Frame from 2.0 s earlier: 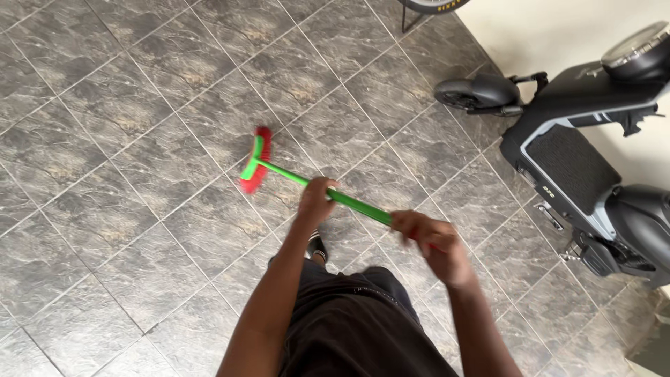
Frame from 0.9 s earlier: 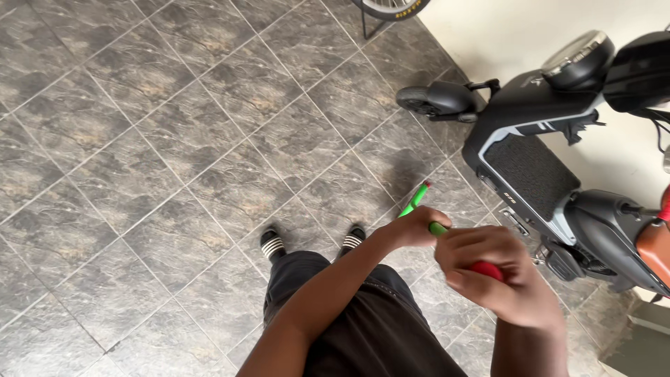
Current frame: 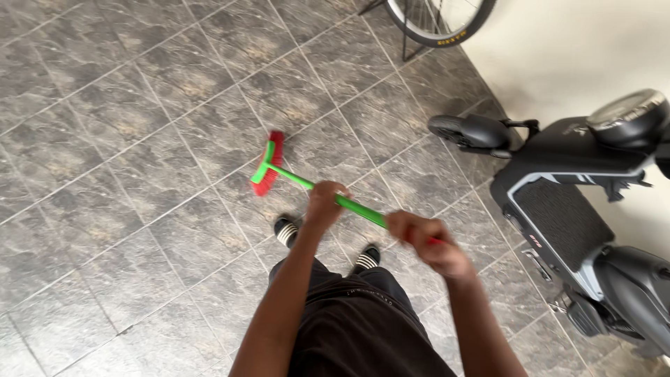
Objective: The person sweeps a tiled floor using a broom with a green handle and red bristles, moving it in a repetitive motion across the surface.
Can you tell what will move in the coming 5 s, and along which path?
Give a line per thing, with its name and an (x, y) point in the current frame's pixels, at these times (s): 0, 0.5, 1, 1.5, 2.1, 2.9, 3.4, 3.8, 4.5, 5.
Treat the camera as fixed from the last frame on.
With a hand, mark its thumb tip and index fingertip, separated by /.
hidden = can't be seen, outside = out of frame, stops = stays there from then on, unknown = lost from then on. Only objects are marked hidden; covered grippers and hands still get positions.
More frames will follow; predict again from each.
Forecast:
green broom with red bristles: (312, 186) (268, 167) (429, 258) (308, 193) (235, 162) (396, 240) (248, 166) (96, 134) (99, 326) (111, 282)
left hand: (352, 196)/(345, 193) (313, 174)/(310, 170) (436, 262)/(428, 265) (344, 204)/(338, 204) (281, 173)/(269, 154) (402, 247)/(404, 241) (292, 184)/(288, 170) (172, 140)/(155, 133) (163, 246)/(171, 246) (159, 229)/(161, 230)
right hand: (424, 252)/(425, 255) (385, 231)/(387, 229) (481, 338)/(498, 342) (405, 253)/(402, 273) (330, 198)/(341, 223) (500, 329)/(502, 331) (331, 211)/(341, 225) (132, 177)/(154, 188) (15, 154)/(53, 177) (3, 182)/(28, 178)

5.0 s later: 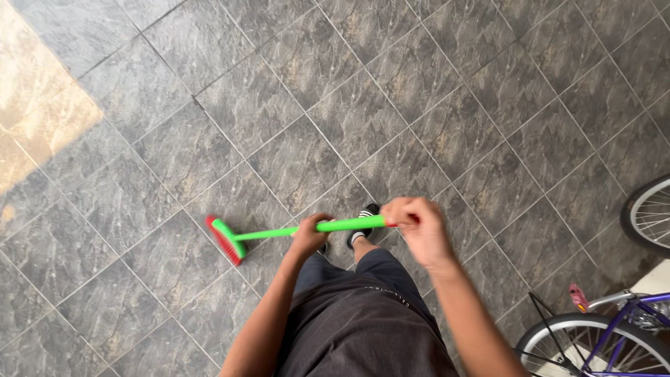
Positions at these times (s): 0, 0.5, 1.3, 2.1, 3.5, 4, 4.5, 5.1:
green broom with red bristles: (293, 230) (466, 159) (353, 211) (454, 123) (346, 61) (336, 36) (283, 135) (413, 76)
left hand: (334, 223)/(332, 220) (475, 164)/(472, 165) (380, 203)/(375, 201) (459, 136)/(450, 134) (377, 92)/(373, 96) (385, 104)/(365, 110) (318, 162)/(321, 159) (417, 106)/(415, 101)
right hand: (407, 202)/(414, 226) (521, 224)/(532, 230) (506, 128)/(506, 157) (478, 175)/(498, 187) (368, 74)/(364, 84) (486, 68)/(472, 101) (408, 90)/(407, 116) (404, 111)/(404, 128)

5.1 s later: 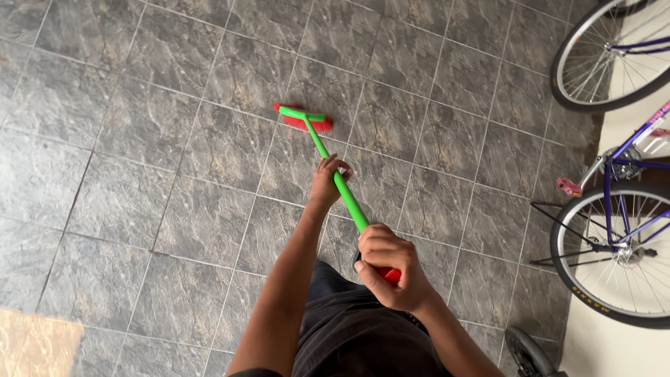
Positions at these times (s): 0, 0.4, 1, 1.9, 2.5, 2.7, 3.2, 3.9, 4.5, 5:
green broom with red bristles: (337, 177) (394, 202) (440, 162) (290, 217) (186, 267) (167, 227) (188, 162) (186, 250) (277, 84) (267, 58)
left hand: (351, 171)/(347, 167) (435, 208)/(421, 222) (429, 164)/(417, 171) (337, 214)/(329, 210) (220, 250)/(217, 246) (238, 205)/(236, 202) (248, 152)/(248, 153) (242, 223)/(239, 228) (315, 96)/(318, 100) (313, 81)/(306, 90)
right hand: (362, 265)/(371, 275) (651, 228)/(656, 261) (527, 195)/(537, 212) (482, 155)/(479, 179) (217, 232)/(221, 242) (218, 194)/(248, 212) (140, 268)/(182, 268) (234, 125)/(250, 164) (296, 68)/(312, 93) outside/(410, 22)

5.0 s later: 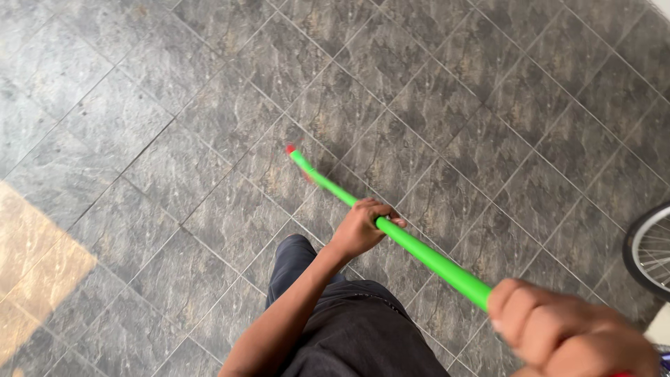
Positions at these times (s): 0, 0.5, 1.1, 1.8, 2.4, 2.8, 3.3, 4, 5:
green broom with red bristles: (379, 222) (176, 245) (197, 151) (204, 130) (117, 201) (172, 133) (245, 106) (201, 176) (252, 124)
left hand: (405, 226)/(394, 223) (232, 235)/(234, 230) (267, 174)/(270, 174) (266, 161)/(270, 157) (188, 204)/(191, 204) (246, 161)/(249, 157) (294, 134)/(292, 131) (259, 200)/(264, 195) (289, 156)/(293, 151)
right hand: outside (275, 177)/(283, 202) (229, 172)/(243, 201) (75, 223)/(101, 231) (197, 141)/(198, 161) (219, 132)/(226, 164) (172, 180)/(179, 200) (307, 152)/(296, 181) (220, 194)/(234, 219)

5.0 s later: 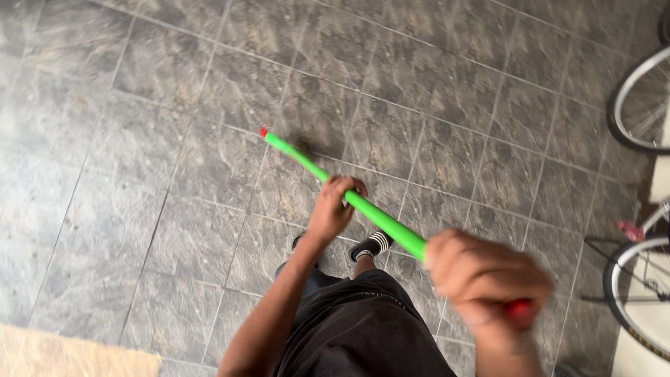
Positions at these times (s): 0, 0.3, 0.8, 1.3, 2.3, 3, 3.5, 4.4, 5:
green broom with red bristles: (349, 196) (239, 265) (203, 299) (252, 191) (188, 245) (258, 100) (247, 105) (110, 239) (133, 134)
left hand: (358, 199)/(361, 194) (288, 245)/(285, 237) (251, 262)/(252, 261) (298, 171)/(300, 170) (236, 208)/(241, 220) (299, 95)/(294, 118) (284, 95)/(287, 116) (181, 205)/(182, 208) (209, 123)/(215, 129)
right hand: (456, 299)/(463, 310) (351, 192)/(361, 223) (251, 242)/(268, 261) (245, 270)/(266, 274) (212, 124)/(226, 155) (288, 35)/(299, 70) outside/(361, 41) (129, 147)/(149, 169) (51, 210)/(82, 202)

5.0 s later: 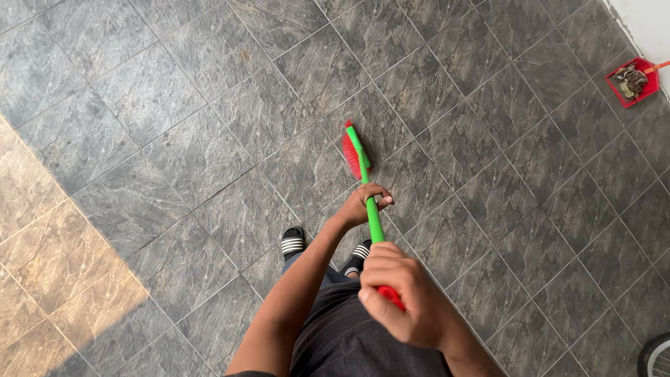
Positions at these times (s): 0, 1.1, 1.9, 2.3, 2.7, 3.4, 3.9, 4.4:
green broom with red bristles: (370, 201) (209, 212) (332, 182) (266, 238) (322, 266) (503, 341) (338, 314) (411, 338)
left hand: (394, 200)/(390, 202) (254, 204)/(251, 205) (366, 193)/(356, 191) (305, 240)/(305, 237) (351, 267)/(348, 266) (484, 319)/(474, 313) (342, 294)/(343, 287) (412, 332)/(409, 327)
right hand: (370, 294)/(388, 298) (298, 208)/(300, 230) (394, 337)/(403, 335) (411, 228)/(401, 246) (455, 301)/(450, 331) outside (479, 342)/(474, 366) outside

